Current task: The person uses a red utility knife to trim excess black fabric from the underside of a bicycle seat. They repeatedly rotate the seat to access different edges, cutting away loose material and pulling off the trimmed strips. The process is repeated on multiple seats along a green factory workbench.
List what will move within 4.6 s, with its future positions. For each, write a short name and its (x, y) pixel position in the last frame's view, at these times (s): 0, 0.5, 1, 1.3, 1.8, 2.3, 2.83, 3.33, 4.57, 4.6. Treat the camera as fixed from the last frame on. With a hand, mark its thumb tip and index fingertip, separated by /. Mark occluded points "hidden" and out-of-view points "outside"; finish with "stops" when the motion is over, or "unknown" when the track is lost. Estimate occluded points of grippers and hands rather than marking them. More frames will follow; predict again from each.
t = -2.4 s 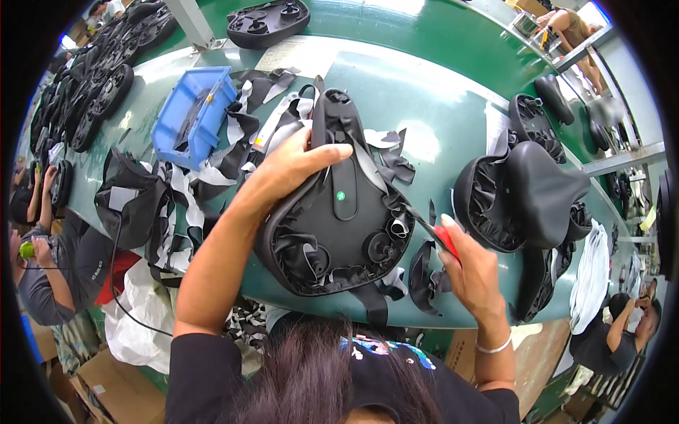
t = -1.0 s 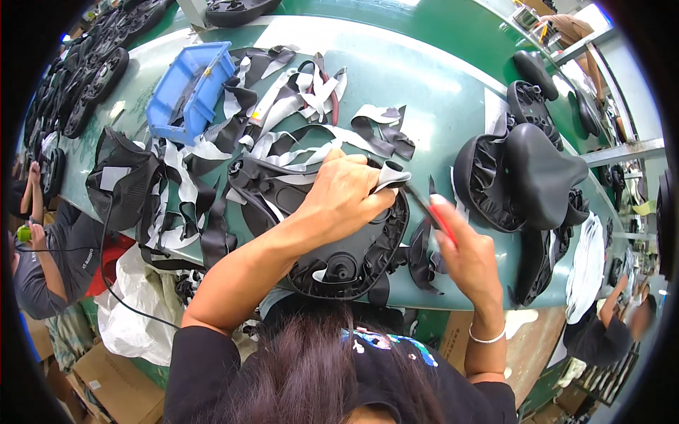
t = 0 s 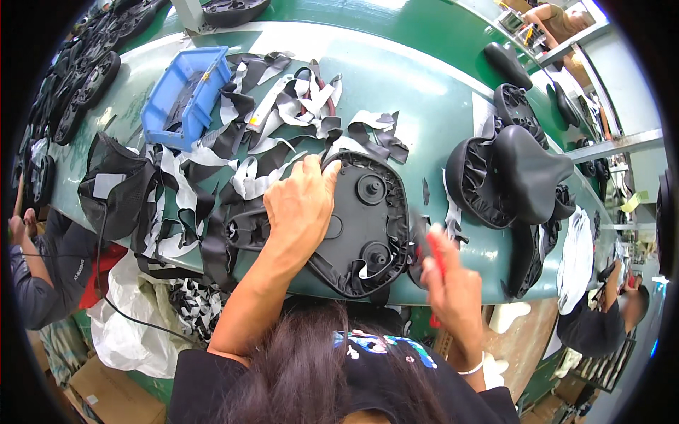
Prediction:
red utility knife: (431, 249) (443, 188) (441, 212) (448, 230) (434, 219) (437, 237) (433, 283) (515, 237) (378, 255) (381, 264)
black bicycle seat: (337, 225) (343, 213) (349, 215) (344, 212) (342, 200) (360, 254) (360, 260) (359, 159) outside outside
black bicycle seat: (507, 65) (507, 65) (507, 65) (507, 65) (507, 65) (507, 65) (507, 65) (507, 65) (402, 126) (397, 139)
thin black fabric strip: hidden hidden hidden (406, 189) (370, 155) (319, 178) (343, 171) hidden hidden hidden
left hand: (339, 164)/(316, 165) (354, 164)/(345, 147) (405, 203)/(392, 187) (396, 197)/(394, 192) (345, 126)/(346, 133) (289, 121)/(282, 137) (265, 100)/(270, 142) (326, 125)/(316, 134) (366, 99)/(382, 113) (363, 108)/(374, 117)
right hand: (425, 262)/(437, 224) (415, 208)/(426, 176) (439, 229)/(446, 195) (448, 245)/(456, 214) (452, 244)/(441, 211) (459, 258)/(444, 229) (430, 307)/(440, 272) (490, 238)/(508, 218) (404, 248)/(389, 232) (405, 253)/(394, 233)

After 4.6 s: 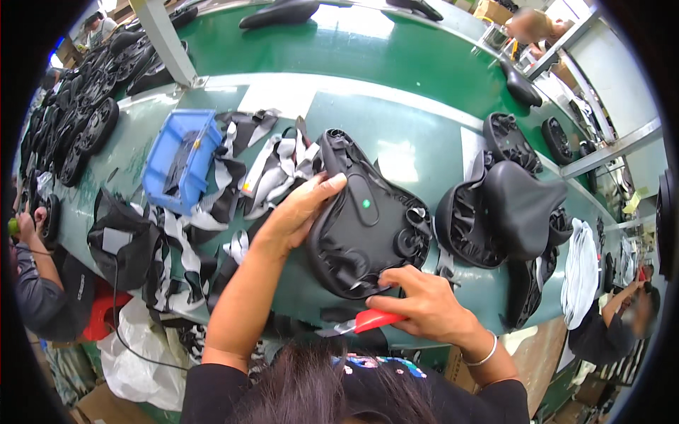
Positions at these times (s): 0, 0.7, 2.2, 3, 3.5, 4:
red utility knife: (367, 321) (405, 286) (403, 268) (413, 246) (431, 281) (425, 265)
black bicycle seat: (366, 220) (334, 268) (333, 305) (328, 269) (358, 304) (361, 276)
black and white fabric strip: hidden hidden (347, 211) (351, 209) (189, 286) hidden
left hand: (341, 173)/(355, 177) (318, 215)/(313, 209) (353, 199)/(366, 220) (302, 184)/(329, 186) (207, 231)/(222, 231) (350, 274)/(340, 234)
right hand: (391, 308)/(378, 294) (412, 313)/(414, 280) (409, 299)/(407, 263) (435, 262)/(418, 236) (446, 300)/(434, 269) (428, 280)/(429, 248)

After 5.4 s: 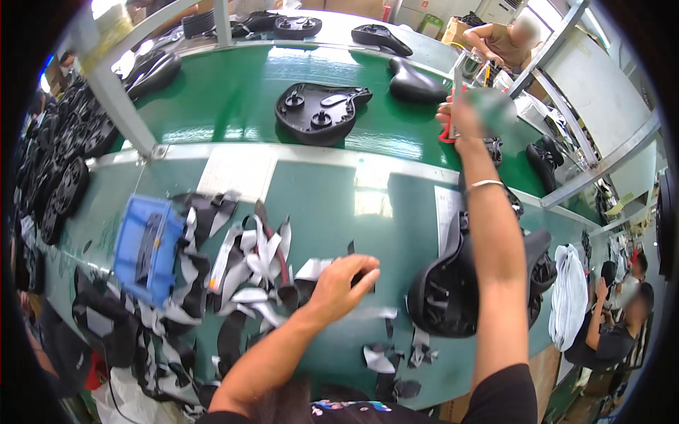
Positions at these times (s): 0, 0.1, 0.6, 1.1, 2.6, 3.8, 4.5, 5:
red utility knife: (453, 106) (434, 108) (409, 102) (368, 364) (427, 317) (364, 371) (409, 357) (416, 374)
black bicycle seat: (416, 84) (416, 84) (384, 91) (358, 291) (298, 381) (288, 348) (334, 401) (350, 401)
thin black fabric strip: hidden hidden hidden hidden hidden (298, 304) (198, 392) (349, 363)
left hand: (375, 277)/(373, 266) (373, 276)/(372, 269) (369, 270)/(367, 263) (298, 225)/(340, 235) (270, 356)/(240, 331) (271, 265)/(275, 282) (120, 370)/(150, 381) (318, 295)/(340, 311)
right hand: (442, 103)/(447, 99) (421, 103)/(427, 98) (397, 97)/(405, 94) (398, 352)/(382, 348) (405, 333)/(419, 299) (376, 386)/(371, 359) (432, 369)/(413, 351) (428, 388)/(419, 367)

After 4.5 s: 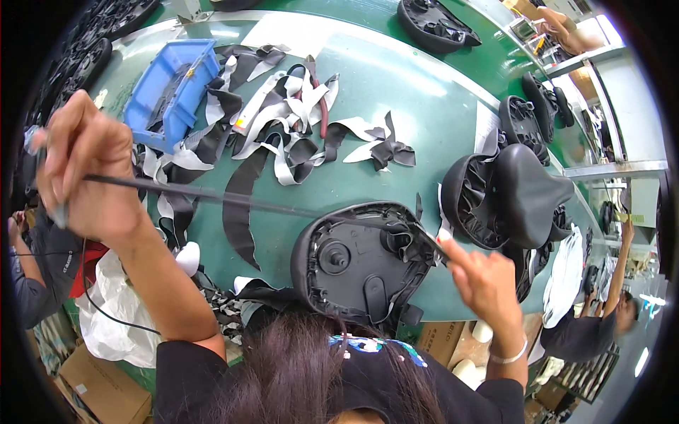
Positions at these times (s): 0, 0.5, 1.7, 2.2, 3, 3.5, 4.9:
red utility knife: (437, 246) (437, 272) (412, 29) (469, 148) (422, 248) (408, 215) (411, 234)
black bicycle seat: (363, 265) (370, 278) outside stops
black bicycle seat: (436, 24) (436, 24) outside (389, 87) (360, 223) (336, 254) (337, 211)
thin black fabric strip: (207, 195) (404, 200) hidden hidden hidden hidden hidden
left hand: (109, 140)/(143, 172) (396, 104)/(412, 130) (399, 159)/(387, 163) (332, 88)/(369, 95) (372, 152)/(358, 148) (320, 193)/(303, 165) (368, 107)/(351, 126)
right hand: (456, 268)/(445, 238) (445, 295)/(444, 262) (398, 22)/(406, 20) (450, 150)/(447, 140) (423, 275)/(425, 244) (396, 232)/(423, 190) (412, 256)/(420, 219)

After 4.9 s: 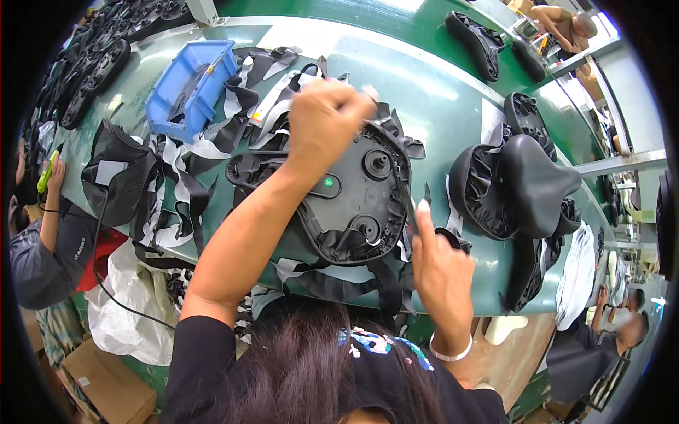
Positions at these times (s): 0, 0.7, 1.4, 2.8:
red utility knife: (416, 220) (440, 213) (443, 213) (492, 57)
black bicycle seat: (342, 196) (371, 229) (377, 184) outside
thin black fabric strip: (380, 122) (112, 209) hidden hidden
left hand: (368, 98)/(353, 116) (54, 174)/(67, 202) (353, 186)/(335, 134) (405, 142)/(402, 128)
right hand: (419, 243)/(424, 205) (461, 236)/(443, 204) (448, 233)/(450, 199) (465, 52)/(479, 52)

